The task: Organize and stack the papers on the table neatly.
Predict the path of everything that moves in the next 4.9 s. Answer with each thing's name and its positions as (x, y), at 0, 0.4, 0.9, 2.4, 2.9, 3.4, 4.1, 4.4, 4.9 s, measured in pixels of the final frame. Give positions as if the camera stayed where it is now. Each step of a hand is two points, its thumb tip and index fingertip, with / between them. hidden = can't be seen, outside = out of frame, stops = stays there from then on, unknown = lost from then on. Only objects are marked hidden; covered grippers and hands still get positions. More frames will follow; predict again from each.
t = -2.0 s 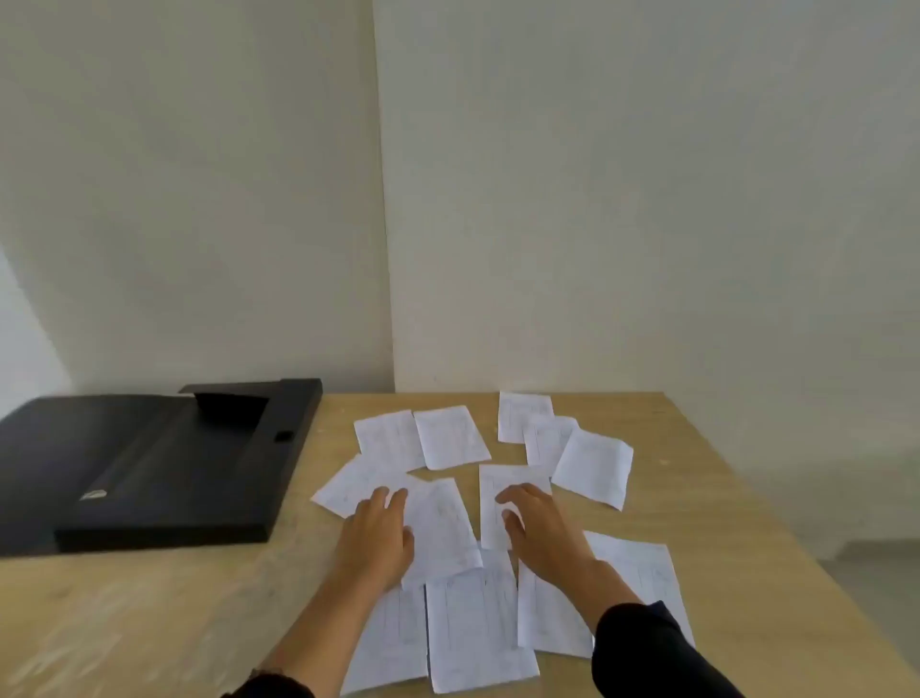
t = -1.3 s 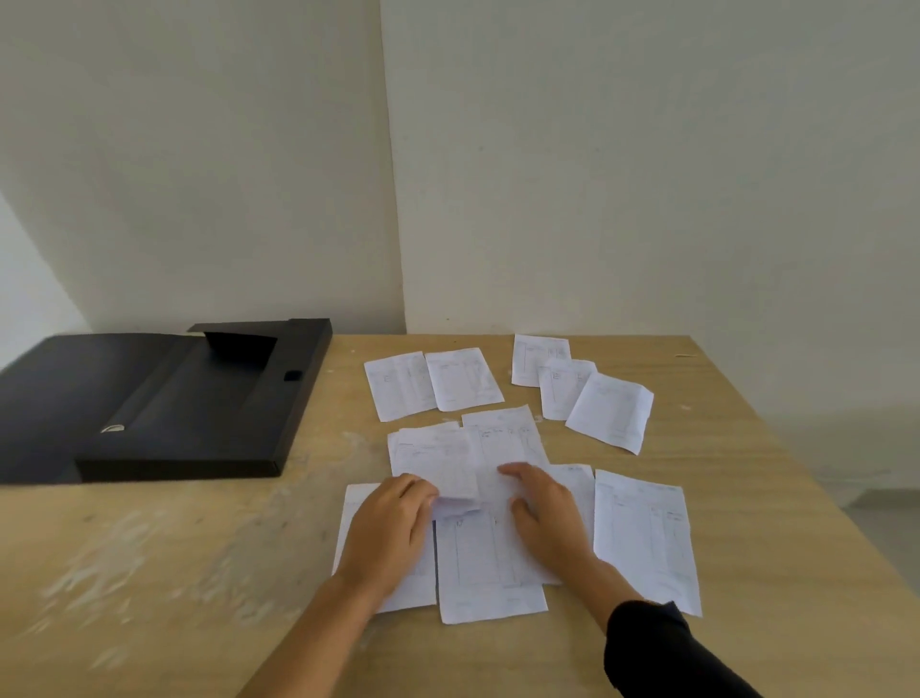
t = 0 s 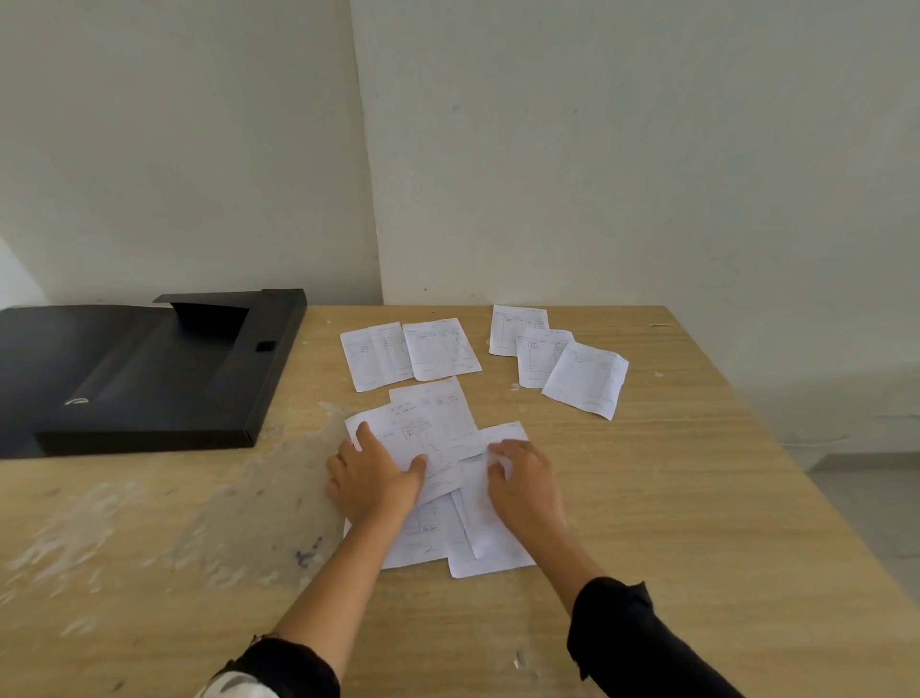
stack of white paper receipts: (438, 475) (437, 476) (444, 478) (477, 470) (465, 416) (488, 361) (478, 356) (449, 364) (446, 366)
white paper receipt: (586, 380) (586, 380) (586, 380) (586, 380) (586, 380) (586, 380) (586, 380) (586, 380) (545, 389)
white paper receipt: (377, 355) (377, 355) (377, 355) (377, 355) (377, 355) (374, 351) (389, 340) (390, 344) hidden
white paper receipt: (440, 348) (440, 348) (440, 348) (440, 348) (440, 348) (440, 348) (421, 344) (408, 340) hidden
white paper receipt: (542, 358) (542, 358) (542, 358) (542, 358) (542, 358) (542, 358) (521, 364) (511, 366) (503, 371)
left hand: (421, 450)/(359, 424) (418, 453)/(361, 420) (424, 467)/(388, 414) (430, 493)/(420, 441) (429, 402)/(407, 377) (420, 362)/(405, 342) (421, 354)/(398, 332) (405, 358)/(384, 330) (431, 361)/(388, 334)
right hand: (497, 456)/(495, 437) (474, 435)/(489, 442) (474, 455)/(486, 446) (504, 474)/(489, 449) (473, 417)/(477, 398) (509, 351)/(509, 340) (498, 339)/(505, 332) (476, 351)/(483, 338) (486, 344)/(492, 334)

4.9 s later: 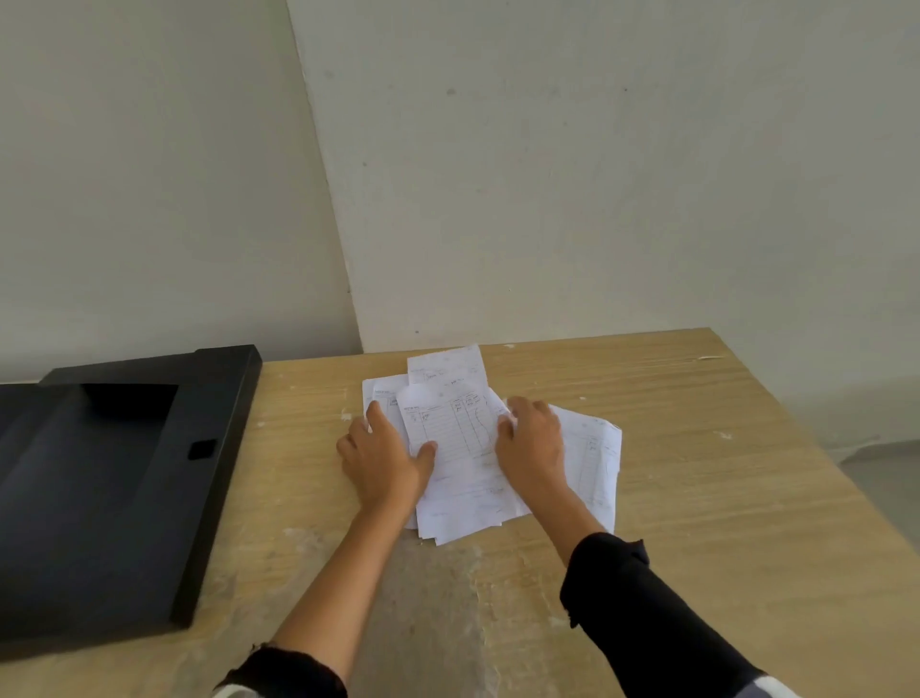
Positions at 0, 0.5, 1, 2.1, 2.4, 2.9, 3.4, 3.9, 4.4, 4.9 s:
stack of white paper receipts: (454, 449) (455, 454) (447, 454) (442, 429) (448, 388) (450, 401) (445, 400) (445, 398) (445, 406) (451, 405)
white paper receipt: (582, 463) (568, 468) (513, 424) hidden hidden hidden hidden hidden hidden hidden
left hand: (433, 443)/(372, 407) (435, 453)/(374, 401) (430, 454)/(375, 409) (411, 436)/(405, 404) (414, 398)/(412, 363) (411, 403)/(406, 365) (420, 401)/(409, 381) (416, 408)/(420, 394) stops
right hand: (506, 417)/(511, 398) (546, 461)/(595, 403) (493, 398)/(526, 371) (470, 416)/(477, 397) (478, 392)/(482, 347) (489, 402)/(498, 360) (475, 408)/(479, 384) (476, 424)/(474, 401) (490, 397)/(468, 343) (489, 395)/(474, 362)

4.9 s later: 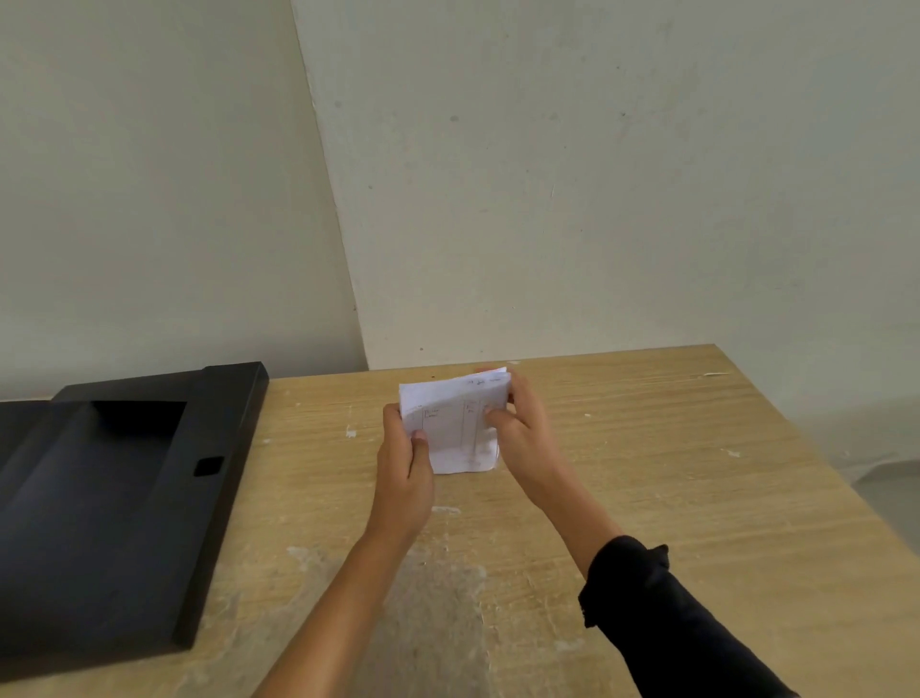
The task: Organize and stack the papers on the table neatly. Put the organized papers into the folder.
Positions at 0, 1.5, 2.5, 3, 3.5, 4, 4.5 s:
stack of white paper receipts: (456, 422) (398, 491) (17, 487) (87, 490) (98, 493) (36, 522) (36, 522)
left hand: (419, 428)/(425, 413) (356, 481)/(366, 455) (13, 499)/(28, 475) (120, 487)/(118, 477) (116, 526)/(141, 470) (40, 539)/(65, 491) outside
right hand: (494, 412)/(479, 379) (446, 480)/(439, 463) (160, 480)/(174, 452) (152, 488)/(169, 465) (147, 487)/(167, 467) (112, 505)/(119, 485) (98, 557)/(78, 521)

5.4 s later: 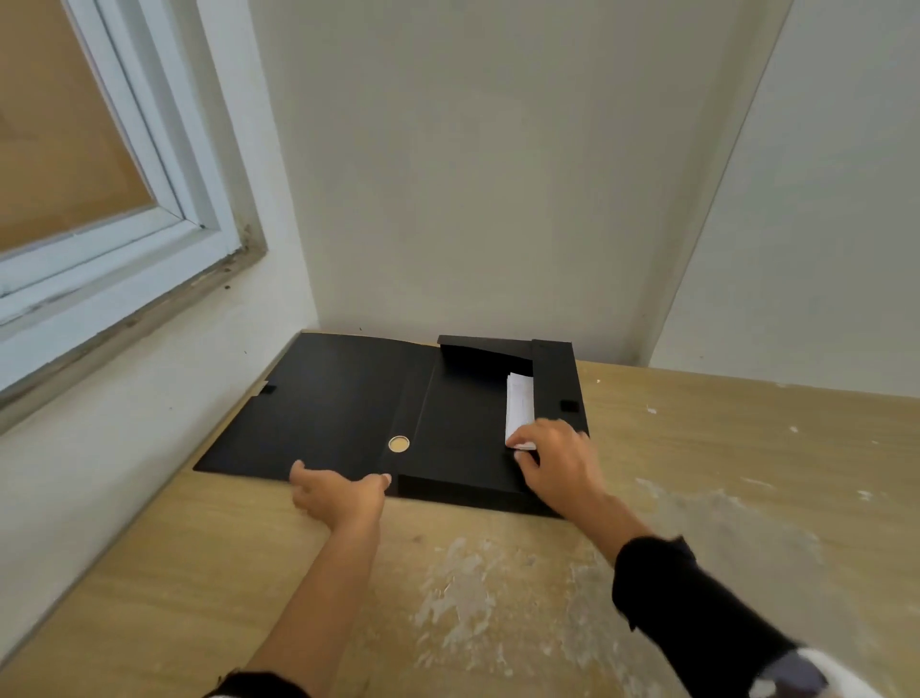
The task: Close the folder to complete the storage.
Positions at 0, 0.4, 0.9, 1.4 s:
black box folder: (482, 425) (480, 424) (509, 418) (501, 418)
left hand: (386, 477)/(303, 462) (358, 459)/(334, 445) (424, 474)/(447, 452) (432, 483)/(459, 451)
right hand: (520, 447)/(508, 438) (535, 477)/(523, 460) (613, 409)/(603, 398) (567, 444)/(567, 416)

